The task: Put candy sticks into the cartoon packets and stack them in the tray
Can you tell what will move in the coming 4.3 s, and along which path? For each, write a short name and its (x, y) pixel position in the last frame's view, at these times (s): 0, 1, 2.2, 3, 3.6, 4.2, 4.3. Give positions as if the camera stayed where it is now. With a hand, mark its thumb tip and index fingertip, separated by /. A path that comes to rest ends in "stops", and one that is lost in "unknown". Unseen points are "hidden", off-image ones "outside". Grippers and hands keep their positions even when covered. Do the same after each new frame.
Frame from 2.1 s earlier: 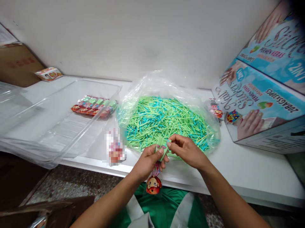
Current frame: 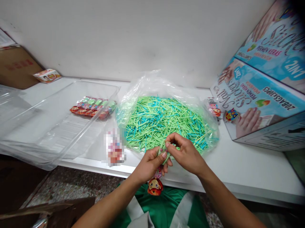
red cartoon candy packet: (157, 175) (154, 157) (79, 104) (81, 105) (78, 106) stops
bunch of green candy sticks: (163, 149) (156, 146) hidden hidden hidden hidden hidden
left hand: (169, 153)/(170, 160) (161, 151)/(161, 140) (82, 103)/(76, 97) (83, 108)/(86, 106) (112, 144)/(106, 144) (105, 142)/(104, 145) (102, 141)/(103, 142)
right hand: (168, 144)/(167, 145) (165, 144)/(165, 148) (167, 135)/(166, 133) (161, 136)/(161, 134) (158, 147)/(155, 146) (168, 160)/(164, 159) (167, 160)/(163, 159)

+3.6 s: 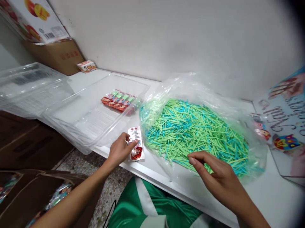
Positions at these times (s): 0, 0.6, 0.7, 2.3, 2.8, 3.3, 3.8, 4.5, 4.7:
red cartoon candy packet: (136, 144) (134, 143) (133, 143) (169, 179) (173, 150) (185, 133) (182, 134) (200, 129) (186, 130)
bunch of green candy sticks: hidden hidden hidden hidden (207, 142) (204, 140) (209, 140) (197, 150) (212, 149)
left hand: (138, 142)/(131, 140) (129, 137)/(127, 140) (127, 136)/(127, 137) (174, 159)/(172, 161) (178, 136)/(176, 138) (190, 132)/(191, 132) (186, 133)/(190, 133) (199, 125)/(201, 128) (188, 128)/(190, 127)
right hand: (194, 163)/(188, 160) (207, 183)/(199, 179) (205, 183)/(197, 178) (196, 157)/(194, 155) (205, 138)/(201, 145) (206, 135)/(199, 133) (202, 136)/(197, 135) (197, 153)/(198, 156) (221, 140)/(210, 144)

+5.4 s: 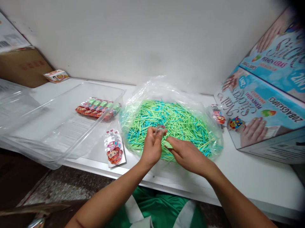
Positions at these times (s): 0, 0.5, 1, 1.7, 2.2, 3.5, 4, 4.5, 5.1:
red cartoon candy packet: (160, 132) (161, 142) (159, 148) (157, 172) (158, 171) (158, 173) stops
left hand: (163, 131)/(161, 132) (164, 144)/(162, 143) (161, 151)/(166, 146) (171, 151)/(171, 159) (169, 151)/(169, 156) (170, 152)/(168, 155) (169, 149)/(171, 158) stops
right hand: (170, 148)/(169, 149) (172, 146)/(166, 134) (176, 151)/(165, 134) (167, 142)/(161, 135) (171, 144)/(172, 145) (171, 143)/(170, 142) (173, 145)/(172, 139) (173, 145)/(172, 141) (171, 144)/(172, 142)

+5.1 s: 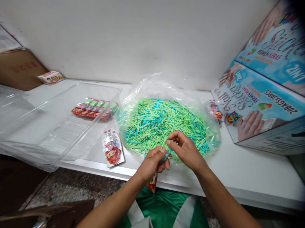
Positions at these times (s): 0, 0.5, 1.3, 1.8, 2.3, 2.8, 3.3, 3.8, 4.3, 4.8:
red cartoon candy packet: (156, 172) (161, 161) (150, 149) (129, 135) (71, 104) (82, 107) stops
bunch of green candy sticks: (166, 144) (168, 146) (150, 142) (130, 129) hidden hidden hidden hidden hidden hidden
left hand: (166, 147)/(167, 155) (167, 148)/(167, 157) (155, 146)/(153, 132) (131, 133)/(131, 131) (78, 101)/(69, 96) (89, 102)/(81, 96) (71, 88)/(68, 88) (108, 141)/(100, 141) (102, 140)/(101, 140) (104, 132)/(105, 134)
right hand: (168, 141)/(169, 139) (169, 138)/(167, 138) (162, 140)/(158, 140) (160, 129)/(159, 130) (163, 133)/(164, 133) (165, 132)/(167, 131) (157, 128)/(157, 127) (162, 144)/(161, 144) (175, 152)/(173, 153) (171, 150)/(169, 149)

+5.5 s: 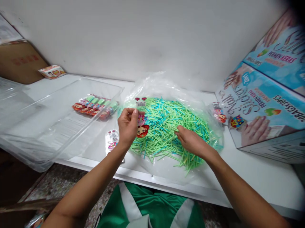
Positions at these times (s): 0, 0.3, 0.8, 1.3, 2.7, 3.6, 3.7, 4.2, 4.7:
red cartoon candy packet: (141, 119) (173, 113) (167, 117) (163, 137) (166, 159) (159, 146) (158, 147) (166, 152) (156, 173)
bunch of green candy sticks: (175, 131) (176, 130) (178, 128) (169, 134) (173, 139) (172, 146) (171, 148) (169, 150) (164, 142)
left hand: (138, 109)/(138, 113) (168, 111)/(169, 114) (163, 115)/(162, 117) (165, 126)/(167, 132) (167, 141)/(159, 132) (165, 148)/(163, 149) (164, 148)/(163, 148) (163, 154)/(166, 152) (168, 149)/(167, 155)
right hand: (177, 134)/(178, 136) (174, 137)/(171, 138) (174, 126)/(167, 128) (167, 138)/(168, 145) (171, 142)/(175, 148) (174, 153)/(178, 158) (174, 155)/(179, 159) (177, 156)/(171, 152) (172, 147)/(169, 144)

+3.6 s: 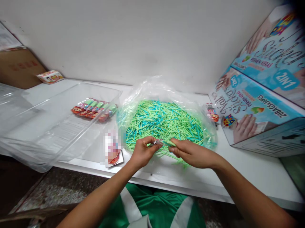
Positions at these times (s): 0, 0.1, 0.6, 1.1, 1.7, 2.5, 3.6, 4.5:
red cartoon candy packet: (157, 143) (155, 144) (163, 149) (155, 168) (158, 170) (160, 174) stops
bunch of green candy sticks: (169, 143) (168, 144) (166, 147) (162, 139) (164, 142) (165, 143) (165, 145) (166, 147)
left hand: (162, 145)/(160, 146) (161, 145)/(160, 146) (161, 151)/(164, 150) (165, 146)/(165, 152) (166, 148)/(167, 154) (167, 150)/(170, 156) (167, 151)/(170, 158) (167, 154)/(172, 159)
right hand: (170, 149)/(175, 153) (171, 151)/(175, 155) (174, 153)/(168, 149) (168, 143)/(166, 141) (170, 144)/(168, 140) (169, 143)/(167, 141) (170, 144)/(167, 141) (169, 146)/(168, 147)

